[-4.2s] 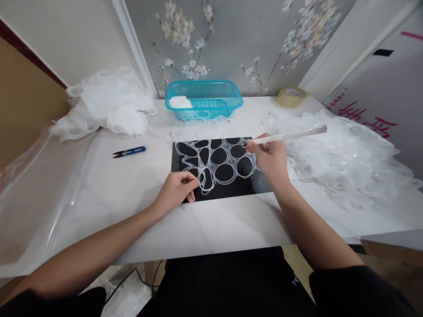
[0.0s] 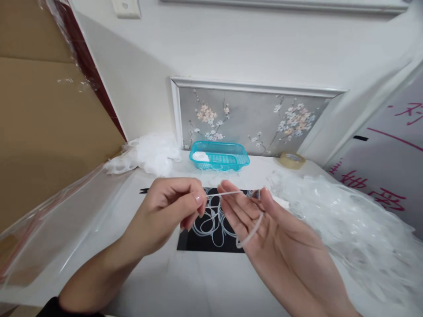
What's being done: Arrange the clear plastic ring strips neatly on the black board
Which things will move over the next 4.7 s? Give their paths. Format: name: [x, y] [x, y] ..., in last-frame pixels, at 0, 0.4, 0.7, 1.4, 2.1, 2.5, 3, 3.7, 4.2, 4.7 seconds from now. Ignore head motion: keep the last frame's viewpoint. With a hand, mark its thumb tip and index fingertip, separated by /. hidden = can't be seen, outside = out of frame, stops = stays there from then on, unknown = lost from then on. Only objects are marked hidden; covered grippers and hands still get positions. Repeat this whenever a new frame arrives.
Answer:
white-handled craft knife: [272, 199] [273, 204] [287, 210] [265, 169] [248, 199] [230, 217] [227, 218] [220, 223] [221, 224] [207, 289]
clear plastic ring strip: [246, 216] [254, 223] [257, 227] [218, 228] [218, 228] [201, 225] [197, 231] [199, 233] stops
left hand: [203, 193]/[199, 219] [204, 198]/[197, 229] [202, 202]/[192, 237] [217, 200]/[217, 189] [196, 243]/[190, 244] [190, 215]/[185, 209] [192, 221]/[192, 212] [189, 267]/[192, 252] [188, 268]/[194, 255] [187, 268]/[194, 255]
right hand: [263, 186]/[257, 200] [286, 195]/[279, 209] [293, 201]/[281, 208] [262, 170]/[261, 178] [225, 209]/[226, 214] [213, 225]/[212, 228] [202, 231]/[204, 235] [196, 235]/[195, 237] [196, 236]/[195, 239] [195, 248]/[190, 257]

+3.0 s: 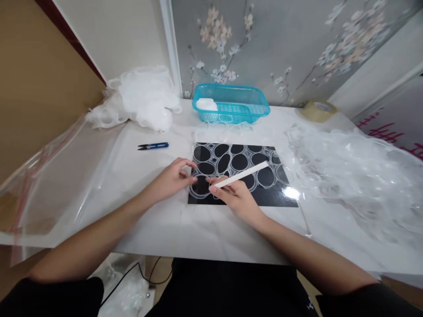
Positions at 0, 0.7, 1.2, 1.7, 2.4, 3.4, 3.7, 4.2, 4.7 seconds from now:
white-handled craft knife: [239, 175] [229, 180] [231, 181] [216, 236] [261, 129] [304, 77] [410, 45] hidden hidden
clear plastic ring strip: [204, 188] [205, 189] [206, 189] [208, 190] [208, 172] [248, 121] [296, 113] [336, 137] [324, 127]
left hand: [198, 179]/[196, 169] [197, 219]/[199, 206] [196, 220]/[201, 209] [196, 220]/[201, 209] [194, 220]/[197, 211] [215, 167]/[206, 159] [278, 104]/[271, 80] [270, 90]/[270, 71] [258, 107]/[256, 91]
right hand: [211, 189]/[212, 192] [203, 192]/[201, 193] [202, 193]/[202, 195] [203, 203]/[197, 210] [230, 140]/[230, 148] [251, 96]/[250, 104] [339, 60]/[319, 80] unknown

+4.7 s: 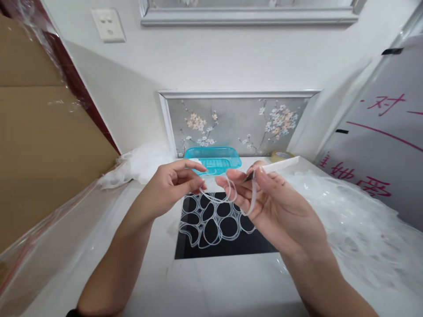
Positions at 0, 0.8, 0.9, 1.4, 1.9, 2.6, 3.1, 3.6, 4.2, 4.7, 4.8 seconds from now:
white-handled craft knife: [272, 167] [263, 157] [264, 158] [258, 162] [251, 173] [228, 186] [218, 195] [389, 70] [254, 200] hidden hidden
clear plastic sheet with round cutouts: [219, 218] [219, 218] [219, 218] [219, 218] [219, 218] [219, 218] [217, 221] [303, 133] hidden hidden hidden
clear plastic ring strip: [228, 192] [233, 187] [233, 187] [235, 187] [225, 187] [181, 163] [177, 163] [168, 159] [192, 168] [195, 193] [198, 193]
left hand: [206, 181]/[206, 172] [221, 196]/[221, 186] [222, 197]/[221, 186] [217, 186]/[219, 175] [235, 193]/[230, 187] [181, 157]/[179, 160] [177, 157]/[173, 160] [173, 155]/[170, 150] [192, 168]/[193, 160] [204, 180]/[204, 166] [201, 180]/[203, 166]
right hand: [257, 167]/[255, 176] [264, 151]/[265, 159] [263, 151]/[263, 159] [260, 156]/[257, 164] [236, 165]/[228, 167] [216, 206]/[217, 204] [209, 217]/[211, 216] [341, 78]/[315, 107] [267, 212]/[275, 210] [208, 182]/[206, 197] [210, 185]/[211, 199]

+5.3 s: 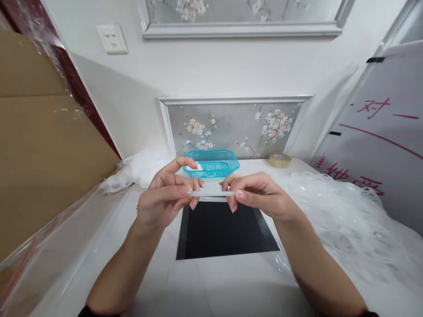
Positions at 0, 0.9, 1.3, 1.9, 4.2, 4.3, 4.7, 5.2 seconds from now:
blue thread snips: hidden hidden hidden hidden hidden [177, 214] [206, 189] [198, 193]
clear plastic ring strip: [211, 195] [207, 204] [208, 205] [206, 206] [147, 209] [156, 210] [181, 209] [186, 205]
left hand: [191, 189]/[197, 170] [201, 190]/[202, 175] [201, 194]/[203, 181] [206, 210]/[211, 192] [152, 185]/[155, 198] [161, 187]/[164, 201] [182, 189]/[184, 200] [185, 195]/[189, 201]
right hand: [235, 195]/[235, 210] [216, 210]/[216, 211] [220, 209]/[222, 212] [221, 211]/[220, 213] unknown

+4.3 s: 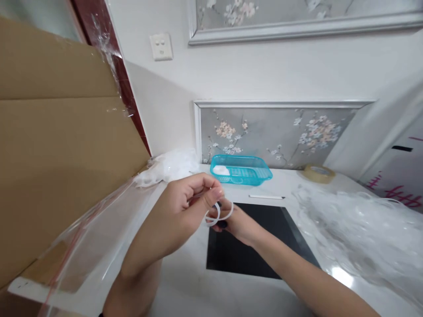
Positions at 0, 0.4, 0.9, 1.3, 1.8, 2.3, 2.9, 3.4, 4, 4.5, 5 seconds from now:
blue thread snips: [220, 217] [268, 197] [261, 201] [259, 204] [259, 204] [259, 204] [259, 205] [264, 199] [262, 203] [262, 202] [268, 196]
clear plastic ring strip: [219, 212] [242, 215] [250, 211] [247, 211] [246, 211] [247, 212] [248, 214] [249, 212] [251, 214] [252, 210] [253, 207]
left hand: [225, 188]/[224, 204] [245, 193]/[242, 205] [248, 200]/[253, 208] [243, 197]/[250, 205] [243, 197]/[247, 205] [243, 197]/[248, 204] [243, 197]/[248, 203] [244, 195]/[248, 200] [244, 195]/[251, 200] [243, 194]/[250, 196] [242, 193]/[247, 191]
right hand: [207, 208]/[204, 206] [274, 195]/[255, 206] [268, 202]/[267, 229] [263, 203]/[258, 230] [261, 204]/[242, 208] [260, 206]/[242, 200] [261, 206]/[241, 198] [267, 200]/[246, 192] [265, 204]/[245, 196] [266, 202]/[245, 196] [273, 196]/[253, 199]

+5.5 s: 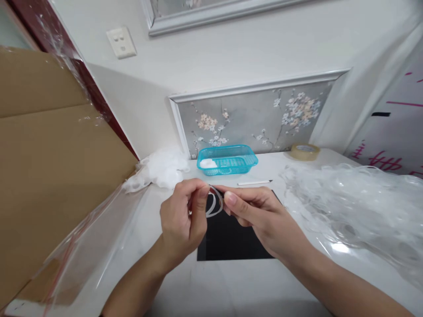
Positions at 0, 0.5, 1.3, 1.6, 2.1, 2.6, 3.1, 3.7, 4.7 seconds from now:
blue thread snips: [221, 195] [220, 195] [224, 190] [222, 192] [221, 190] [223, 189] [222, 187] [235, 185] [239, 179]
right hand: [225, 195]/[207, 189] [222, 194]/[206, 189] [226, 187]/[217, 207] [224, 190]/[217, 211] [223, 189]/[226, 214] [226, 187]/[229, 211] [225, 186]/[228, 211] [231, 175]/[216, 184] [237, 178]/[222, 188]

